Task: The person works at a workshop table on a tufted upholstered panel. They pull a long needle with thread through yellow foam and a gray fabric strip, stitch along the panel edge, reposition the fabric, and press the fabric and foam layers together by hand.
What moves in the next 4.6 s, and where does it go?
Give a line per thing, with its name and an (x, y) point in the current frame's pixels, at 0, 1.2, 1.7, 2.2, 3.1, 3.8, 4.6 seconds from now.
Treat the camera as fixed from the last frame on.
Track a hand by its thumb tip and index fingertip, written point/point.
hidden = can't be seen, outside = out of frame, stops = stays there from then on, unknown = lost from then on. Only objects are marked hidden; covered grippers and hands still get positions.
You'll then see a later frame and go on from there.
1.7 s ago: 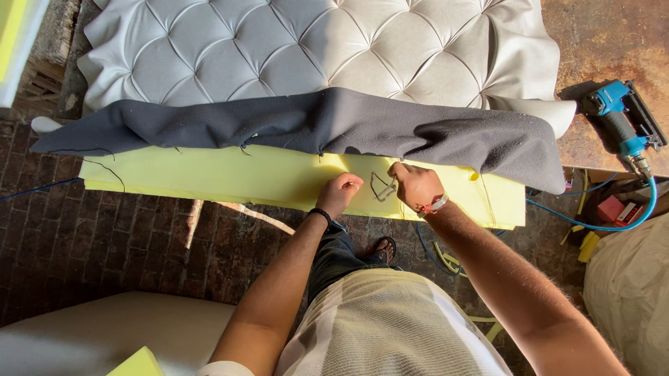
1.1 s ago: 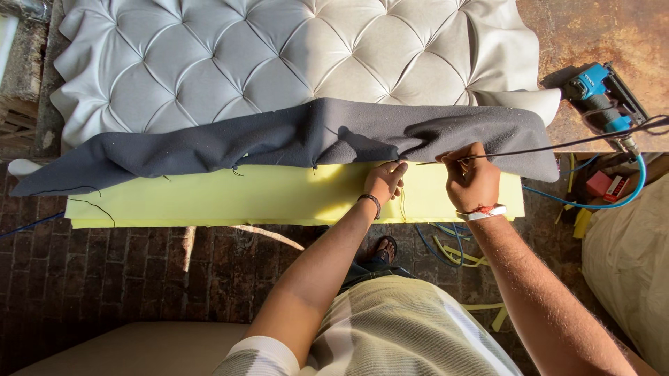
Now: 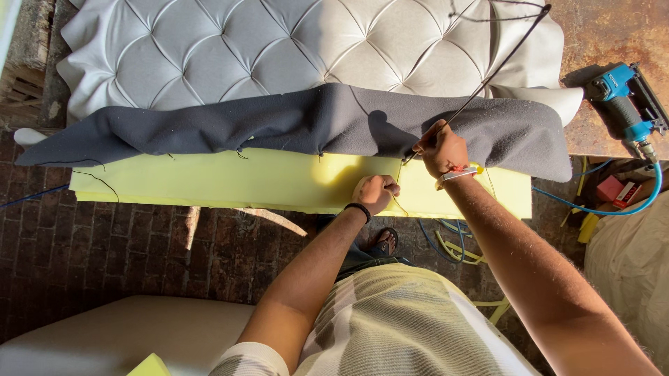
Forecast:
long upholstery needle: (483, 86) (413, 137) (430, 134) (416, 153) (412, 156) (412, 166) (396, 179)
left hand: (393, 188)/(395, 193) (393, 189)/(393, 196) (389, 185)/(389, 193) (388, 186)/(389, 194) (389, 187)/(390, 196) (385, 190)/(386, 197) (389, 204)/(392, 213)
right hand: (420, 140)/(424, 138) (400, 162)/(398, 158) (406, 155)/(409, 153) (401, 165)/(402, 161) (413, 161)/(413, 161) (422, 162)/(417, 164) (396, 187)/(387, 176)

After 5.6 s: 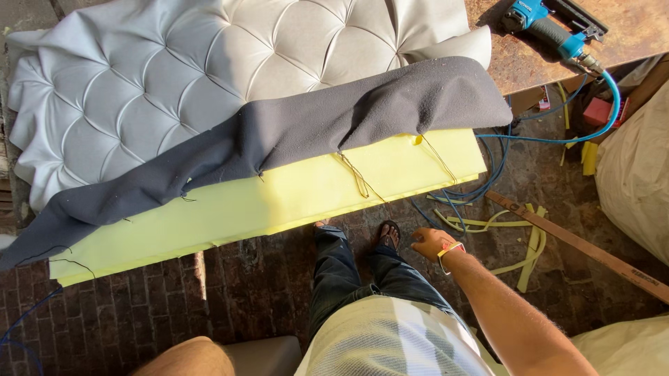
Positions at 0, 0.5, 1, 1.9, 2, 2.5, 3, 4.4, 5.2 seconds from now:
long upholstery needle: hidden hidden hidden (463, 264) (500, 277) (639, 177) (554, 109) (459, 133) (426, 139)
right hand: (412, 246)/(415, 235) (370, 235)/(374, 229) (335, 196)/(339, 190) (471, 274)/(471, 276) (502, 284)/(507, 294) (646, 167)/(657, 172) (494, 118)/(516, 117) (435, 137)/(439, 137) (424, 143)/(429, 139)

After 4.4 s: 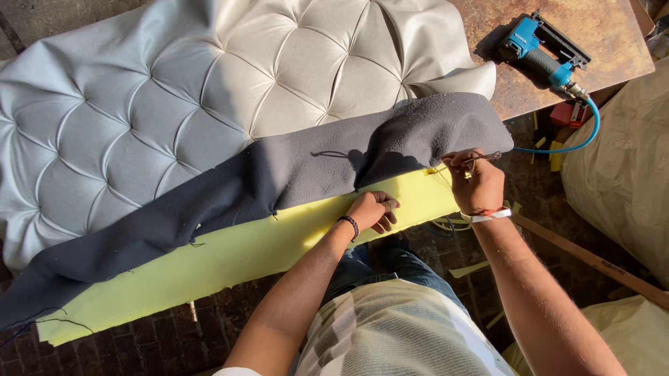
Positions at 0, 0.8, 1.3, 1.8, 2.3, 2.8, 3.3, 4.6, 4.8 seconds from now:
long upholstery needle: (470, 160) (434, 161) (419, 167) (420, 170) (438, 166) (411, 177) (437, 178) (488, 228) (494, 234)
left hand: (394, 203)/(397, 208) (418, 157)/(415, 167) (411, 173)/(419, 169) (414, 170)/(419, 169) (418, 192)/(418, 188) (432, 254)/(431, 255) (444, 220)/(445, 216) (411, 237)/(411, 233) (402, 230)/(403, 225)
right hand: (446, 163)/(451, 163) (432, 166)/(436, 161) (420, 165)/(418, 165) (423, 163)/(421, 164) (445, 155)/(442, 162) (414, 175)/(403, 169) (438, 185)/(438, 177) (413, 198)/(415, 194) (495, 241)/(499, 243)

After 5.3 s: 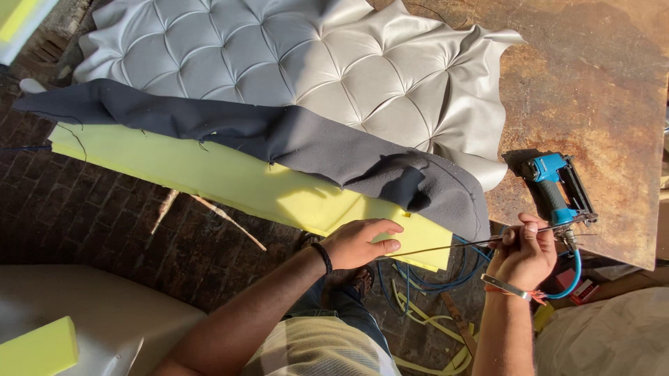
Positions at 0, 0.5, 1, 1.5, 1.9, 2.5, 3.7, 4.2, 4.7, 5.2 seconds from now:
long upholstery needle: (481, 241) (229, 160) (34, 119) outside outside outside outside stops
tufted upholstered panel with yellow foam: (293, 104) (293, 104) (293, 104) (293, 104) (293, 104) (293, 104) (293, 104) (293, 104) (293, 104) (291, 118)
left hand: (393, 245)/(394, 232) (200, 186)/(196, 177) (68, 191)/(76, 190) outside outside outside (89, 122)/(91, 104) (171, 151)/(177, 137) (274, 160)/(282, 151) (302, 155)/(299, 139)
right hand: (535, 224)/(525, 221) (298, 132)/(288, 132) (53, 108)/(45, 101) (49, 114)/(50, 118) (34, 73)/(34, 76) (31, 79)/(37, 81) (110, 199)/(122, 198) (181, 257)/(188, 253) (271, 265)/(278, 263) (383, 195)/(388, 193)

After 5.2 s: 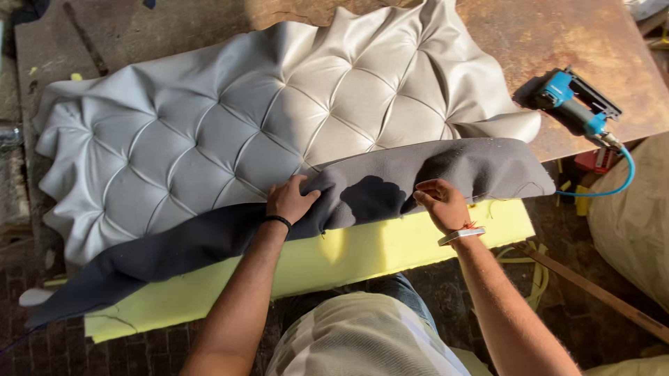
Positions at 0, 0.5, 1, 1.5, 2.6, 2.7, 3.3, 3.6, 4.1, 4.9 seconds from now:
tufted upholstered panel with yellow foam: (287, 167) (295, 169) (283, 174) (288, 174) (292, 172) (290, 171) (286, 175) (289, 176) (285, 176) (283, 181)
left hand: (318, 194)/(303, 181) (300, 264)/(284, 234) (293, 268)/(298, 250) (311, 238)/(316, 232) (320, 236)/(312, 226) (320, 245)/(310, 225) (284, 234)/(288, 225) (269, 228)/(278, 222) (284, 261)/(295, 252) (298, 275)/(304, 255)
right hand: (417, 192)/(418, 186) (321, 244)/(313, 243) (314, 254)/(307, 239) (328, 255)/(318, 245) (327, 216)/(317, 215) (324, 235)/(312, 230) (315, 281)/(304, 233) (321, 229)/(318, 217) (315, 246)/(316, 242) (322, 272)/(312, 246)

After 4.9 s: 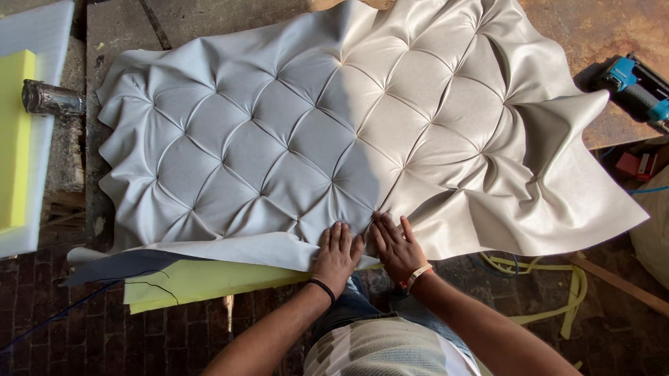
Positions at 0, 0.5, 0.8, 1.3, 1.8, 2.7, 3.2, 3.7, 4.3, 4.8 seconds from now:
tufted upholstered panel with yellow foam: (340, 157) (313, 89) (286, 24) (304, 69) (351, 115) (388, 83) outside outside outside outside
blue pneumatic staple gun: (638, 90) (638, 90) (638, 90) (638, 90) (638, 90) (626, 105) (466, 93) outside outside outside
left hand: (351, 254)/(359, 232) (349, 222)/(355, 224) (377, 57)/(374, 48) (403, 186)/(394, 188) (422, 226)/(418, 228) (419, 152)/(414, 174) outside/(382, 5) outside outside outside
right hand: (380, 250)/(373, 221) (396, 175)/(362, 106) (392, 79)/outside (405, 123)/(360, 51) (404, 197)/(383, 167) (589, 122)/(626, 89) (465, 109)/(464, 87) outside outside outside

